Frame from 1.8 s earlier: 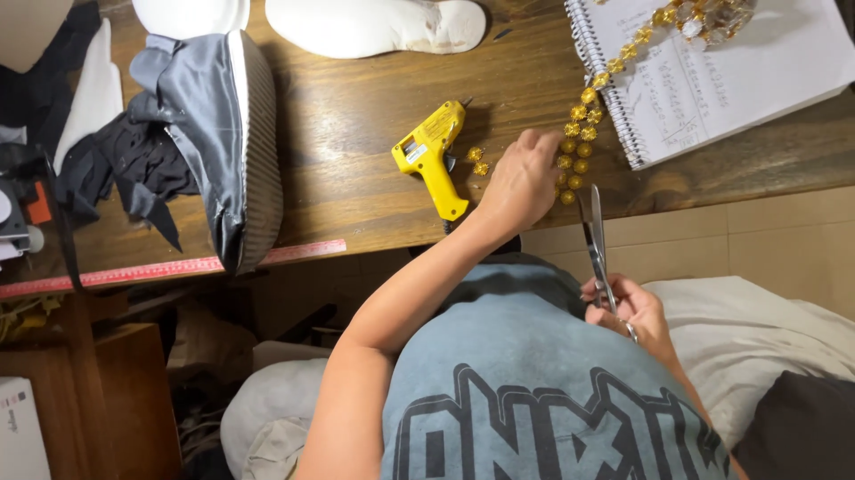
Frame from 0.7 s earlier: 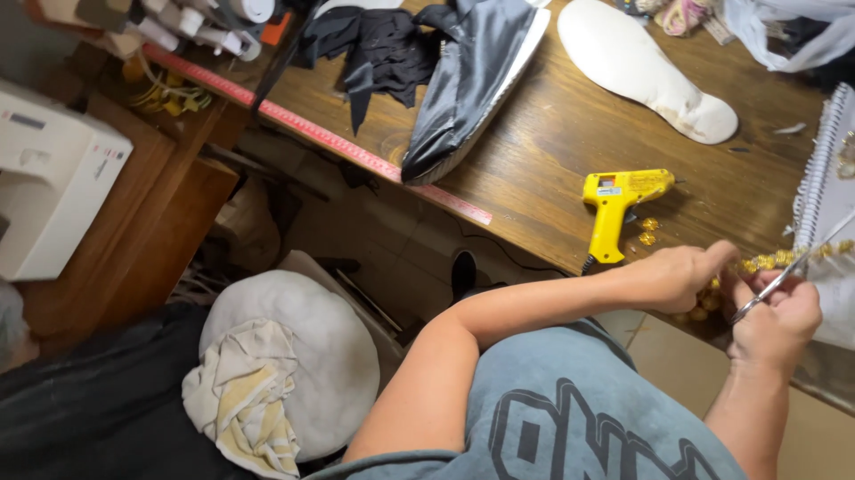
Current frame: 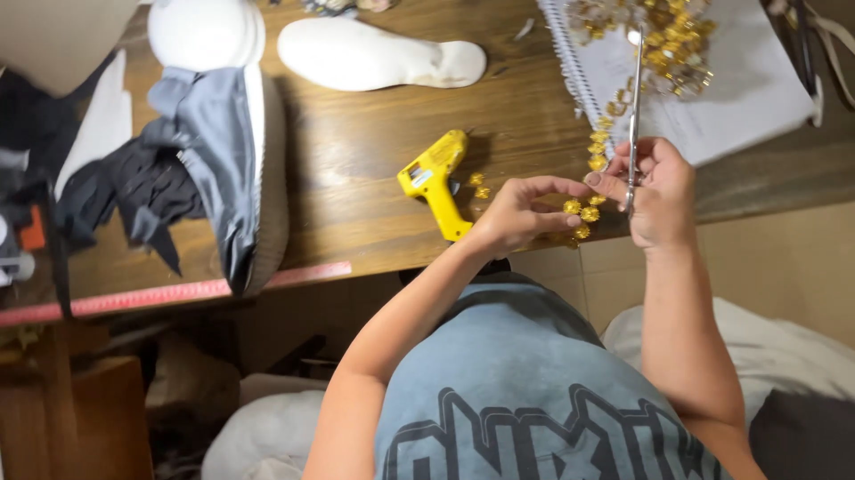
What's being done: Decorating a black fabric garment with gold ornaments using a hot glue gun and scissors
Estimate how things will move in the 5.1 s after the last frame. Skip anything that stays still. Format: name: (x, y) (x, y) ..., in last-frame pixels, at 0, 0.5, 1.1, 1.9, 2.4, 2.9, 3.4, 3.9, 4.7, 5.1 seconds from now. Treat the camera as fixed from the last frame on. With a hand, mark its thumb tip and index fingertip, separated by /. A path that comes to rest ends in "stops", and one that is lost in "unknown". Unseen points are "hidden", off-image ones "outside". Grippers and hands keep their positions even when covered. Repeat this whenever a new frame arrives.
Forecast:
metal scissors: (633, 133) (590, 313) (567, 293) (572, 295) (571, 296) (576, 287) (573, 284) (573, 273) (575, 272) (584, 246)
long gold ornament trim: (619, 104) (615, 131) (615, 142) (613, 140) (612, 141) (612, 139) (612, 137) (613, 137) (618, 138) (621, 139)
left hand: (581, 226)/(587, 192) (587, 242)/(596, 193) (585, 241)/(587, 199) (581, 242)/(586, 193) (578, 250)/(590, 207) (579, 244)/(588, 200) (575, 242)/(585, 194) (574, 246)/(581, 182) (578, 250)/(589, 191) (577, 255)/(589, 197)
right hand: (589, 172)/(623, 152) (584, 355)/(574, 326) (546, 318)/(540, 305) (567, 328)/(544, 307) (548, 328)/(546, 323) (570, 325)/(551, 302) (554, 317)/(550, 314) (560, 305)/(551, 299) (553, 297)/(553, 297) (565, 274)/(557, 269)

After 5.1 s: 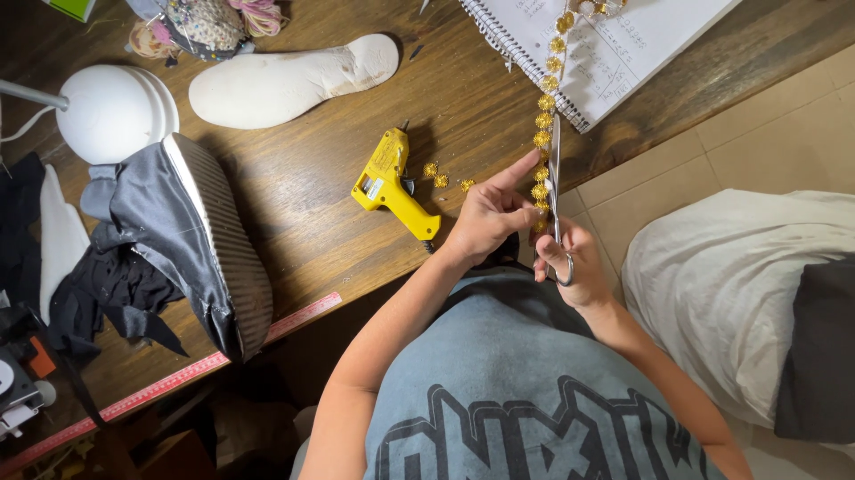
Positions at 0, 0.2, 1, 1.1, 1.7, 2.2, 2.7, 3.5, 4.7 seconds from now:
metal scissors: (556, 200) (555, 196) (572, 190) (580, 181) (633, 157) (552, 121) (525, 105) stops
long gold ornament trim: (550, 85) (549, 85) (548, 67) (546, 64) (532, 85) (501, 68) (442, 31) (222, 222) (177, 218)
left hand: (546, 217)/(539, 155) (544, 216)/(539, 156) (505, 193)/(508, 166) (498, 191)/(504, 170) (464, 207)/(459, 196) (385, 131)/(379, 111) (330, 170)/(321, 160) (201, 324)/(195, 318) (214, 324)/(173, 315)
right hand: (542, 237)/(535, 233) (538, 233)/(532, 227) (595, 223)/(574, 235) (598, 212)/(584, 228) (662, 214)/(645, 187) (606, 148)/(584, 113) (397, 125)/(389, 115) (150, 269)/(170, 244) (156, 218)/(156, 208)

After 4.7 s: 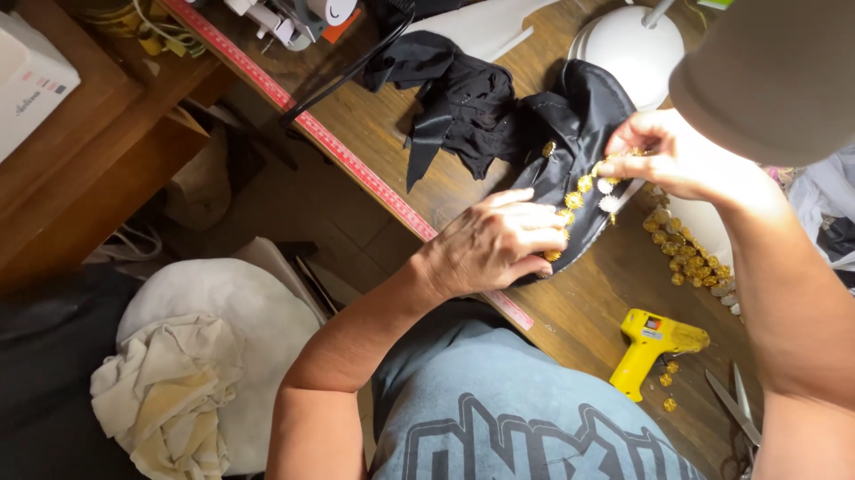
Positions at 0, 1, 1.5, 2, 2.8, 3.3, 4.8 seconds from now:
metal scissors: (745, 424) (745, 424) (745, 424) (745, 424) (745, 424) (714, 441) (714, 344)
long gold ornament trim: (664, 227) (640, 225) (643, 226) (660, 237) (851, 375) outside (832, 364)
left hand: (549, 275)/(564, 245) (548, 276)/(569, 217) (549, 277)/(569, 220) (603, 197)/(604, 160) (785, 294)/(772, 298) (780, 290)/(761, 289) (720, 279)/(732, 246)
right hand: (606, 168)/(612, 162) (584, 155)/(591, 142) (593, 154)/(591, 143) (626, 183)/(653, 164) (805, 374)/(816, 357) (725, 459)/(742, 455) (731, 417)/(700, 387)

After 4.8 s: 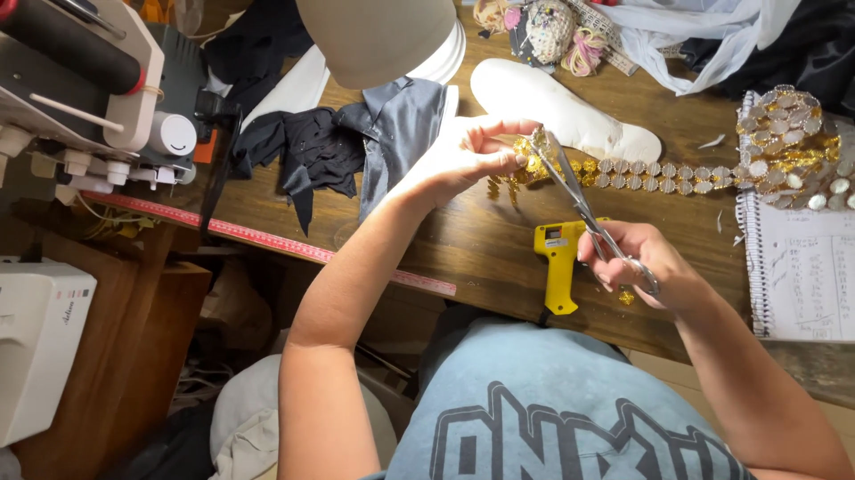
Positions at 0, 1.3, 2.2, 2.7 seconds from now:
metal scissors: (588, 217) (580, 231) (585, 193) (574, 170)
long gold ornament trim: (668, 177) (670, 188) (681, 189) (681, 193)
left hand: (525, 162)/(533, 129) (533, 124)/(547, 115) (550, 123)/(565, 101) (561, 122)/(573, 107)
right hand: (607, 275)/(586, 262) (578, 297)/(567, 289) (570, 252)/(565, 243) (555, 212)/(552, 223)

